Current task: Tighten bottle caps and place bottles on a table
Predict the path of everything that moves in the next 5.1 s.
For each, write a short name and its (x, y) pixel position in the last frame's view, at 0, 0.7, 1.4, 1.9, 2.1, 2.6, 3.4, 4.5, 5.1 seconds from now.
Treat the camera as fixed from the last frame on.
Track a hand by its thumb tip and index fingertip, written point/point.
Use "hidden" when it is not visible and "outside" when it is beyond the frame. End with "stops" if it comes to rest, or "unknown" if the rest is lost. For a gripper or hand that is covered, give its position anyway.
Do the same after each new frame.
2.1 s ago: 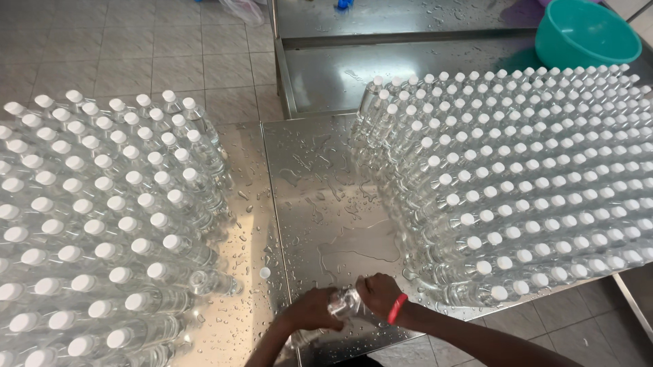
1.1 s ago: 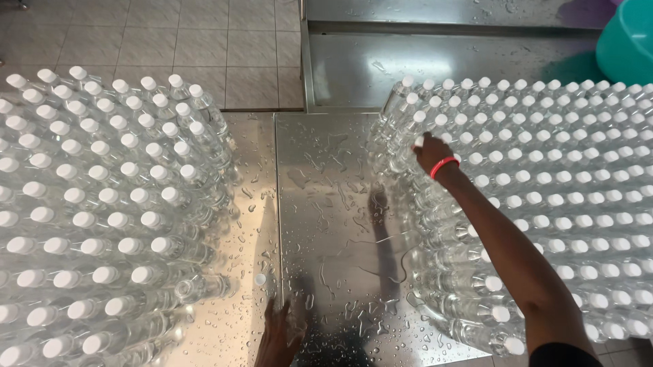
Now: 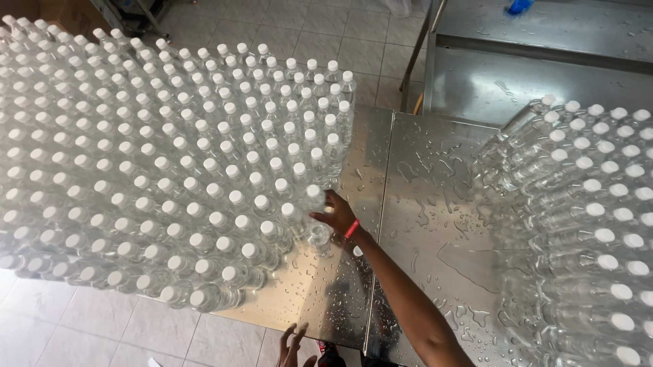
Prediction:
clear water bottle with white cap: (319, 207) (421, 287) (416, 314) (423, 334) (418, 339) outside (387, 335) (533, 197) (531, 196)
left hand: (324, 356)/(309, 324) (356, 329)/(361, 313) (413, 341)/(416, 316) (415, 360)/(420, 336) outside/(424, 340) outside (394, 361)/(394, 329) (384, 321)/(379, 288) (365, 317)/(357, 302)
right hand: (305, 218)/(313, 195) (419, 291)/(415, 291) (435, 329)/(436, 312) (447, 352)/(447, 345) (435, 355)/(446, 343) outside (433, 321)/(440, 355) (546, 183)/(554, 183) (459, 239)/(461, 234)

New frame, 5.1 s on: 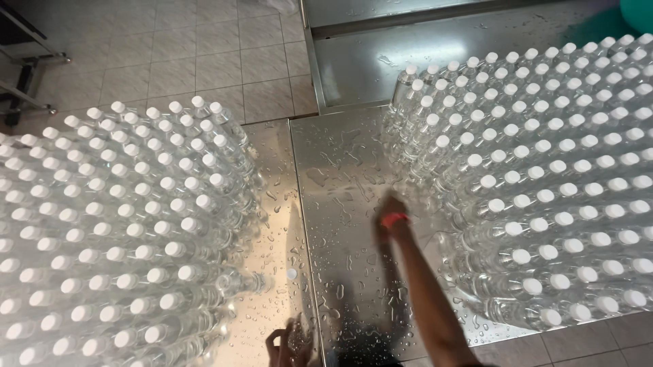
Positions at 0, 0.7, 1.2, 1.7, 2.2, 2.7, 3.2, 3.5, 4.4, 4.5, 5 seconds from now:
clear water bottle with white cap: hidden (238, 209) (255, 213) (313, 320) (321, 345) (343, 348) (342, 364) (345, 328) (380, 273) (404, 240) (436, 177)
left hand: (313, 337)/(298, 327) outside outside (336, 339)/(318, 302) outside/(329, 348) outside/(361, 348) outside (363, 348)/(357, 313) (407, 288)/(392, 256) (410, 278)/(392, 227) (303, 366)/(280, 353)
right hand: (385, 219)/(386, 214) (237, 222)/(234, 187) (245, 222)/(263, 198) (309, 350)/(318, 326) (344, 344)/(355, 329) (363, 332)/(369, 335) (369, 364)/(376, 342) (385, 307)/(382, 318) (414, 261)/(413, 261) (419, 231)/(420, 224) (440, 161)/(453, 153)

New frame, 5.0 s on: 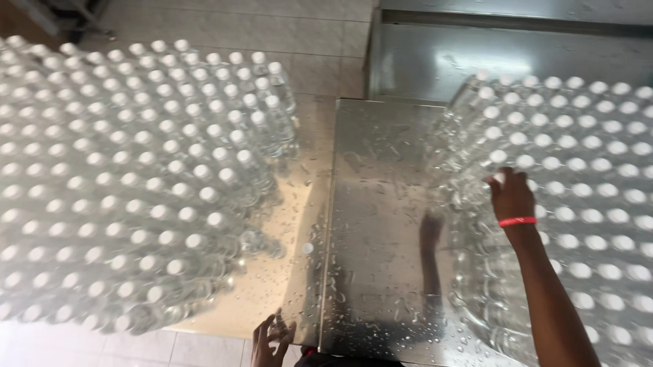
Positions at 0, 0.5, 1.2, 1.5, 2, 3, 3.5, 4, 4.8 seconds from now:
clear bottle without cap: (257, 243) (261, 243) (269, 192) stops
clear water bottle with white cap: (230, 229) (230, 229) (227, 231) (268, 255) (379, 273) (347, 310) (340, 332) (343, 355) (376, 284)
left hand: (296, 338)/(276, 320) (266, 361)/(249, 340) outside/(224, 353) (244, 366)/(232, 345) (292, 321)/(291, 304) (354, 338)/(351, 305) (332, 361)/(345, 328) outside/(357, 356) (385, 302)/(398, 279)
right hand: (486, 179)/(501, 174) (244, 269)/(259, 234) (213, 251)/(233, 210) (262, 278)/(273, 255) (373, 286)/(372, 282) (376, 315)/(367, 296) (357, 351)/(368, 323) outside/(384, 351) (415, 299)/(418, 287)

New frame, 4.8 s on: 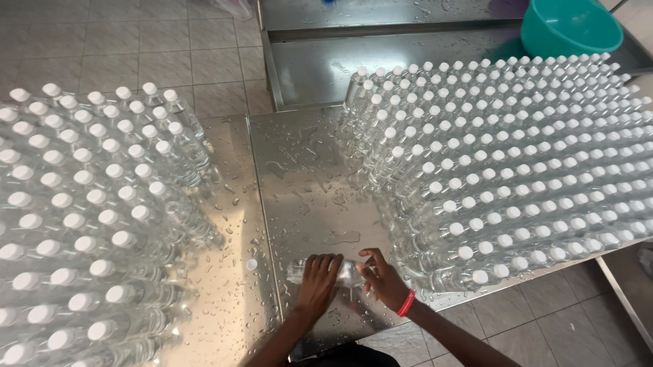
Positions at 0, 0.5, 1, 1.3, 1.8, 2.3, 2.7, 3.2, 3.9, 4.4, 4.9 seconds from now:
clear water bottle with white cap: (324, 272) (392, 196) hidden hidden hidden (389, 189) stops
clear water bottle with white cap: (145, 296) (145, 296) (145, 296) (145, 296) (213, 304) (342, 270) (325, 270) (290, 273) (300, 278) (305, 282) (309, 290)
left hand: (339, 288)/(343, 261) (302, 314)/(288, 279) outside/(225, 361) outside outside (248, 343)/(252, 335) (311, 313)/(298, 287) (310, 290)/(279, 263) (307, 302)/(295, 268) (307, 307)/(300, 273) (311, 317)/(306, 282)
right hand: (361, 272)/(361, 262) (394, 185)/(403, 184) (332, 221)/(335, 206) (182, 321)/(167, 293) (209, 334)/(210, 292) (337, 272)/(337, 279) (316, 290)/(324, 271) (322, 281)/(317, 248) (315, 287)/(329, 268) (331, 277)/(338, 287) (334, 285)/(339, 288)

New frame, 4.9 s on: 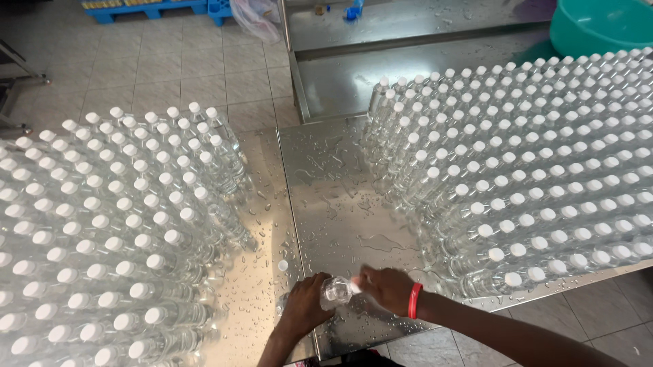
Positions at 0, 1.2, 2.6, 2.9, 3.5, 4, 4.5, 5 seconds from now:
clear water bottle with white cap: (336, 293) (332, 301) hidden hidden hidden (415, 211) stops
clear water bottle with white cap: (179, 316) (179, 316) (179, 316) (179, 316) (303, 292) (345, 273) (343, 262) (341, 245)
left hand: (338, 319)/(333, 285) (333, 313)/(338, 289) (310, 364)/(289, 344) outside outside/(247, 360) (285, 353)/(281, 334) (309, 350)/(305, 332) (319, 325)/(314, 305)
right hand: (359, 286)/(365, 290) (366, 282)/(372, 309) (349, 252)/(347, 241) (202, 345)/(191, 304) (305, 289)/(293, 289) (340, 270)/(344, 283) (337, 272)/(338, 258) (334, 278)/(335, 239)

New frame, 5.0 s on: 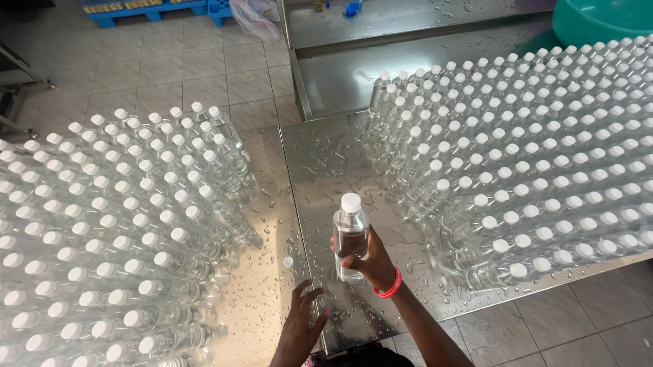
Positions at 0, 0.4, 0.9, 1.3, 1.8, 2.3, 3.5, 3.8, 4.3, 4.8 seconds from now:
clear water bottle with white cap: (351, 236) (352, 267) (351, 261) (349, 218) (312, 277) (321, 303) (338, 302) (349, 326) (349, 334) (369, 300)
left hand: (330, 317)/(325, 297) (332, 341)/(327, 320) (335, 332)/(330, 313) (341, 285)/(316, 249) (336, 294)/(320, 268) (333, 330)/(325, 310) (344, 324)/(337, 305) (357, 360)/(357, 330) outside/(358, 349) (361, 316)/(383, 291)
right hand: (345, 269)/(345, 232) (341, 269)/(343, 274) (345, 272)/(344, 260) (327, 257)/(338, 222) (343, 283)/(336, 254) (335, 308)/(349, 291) (351, 293)/(364, 287) (369, 323)/(367, 309) (373, 343)/(379, 314) (405, 299)/(418, 330)

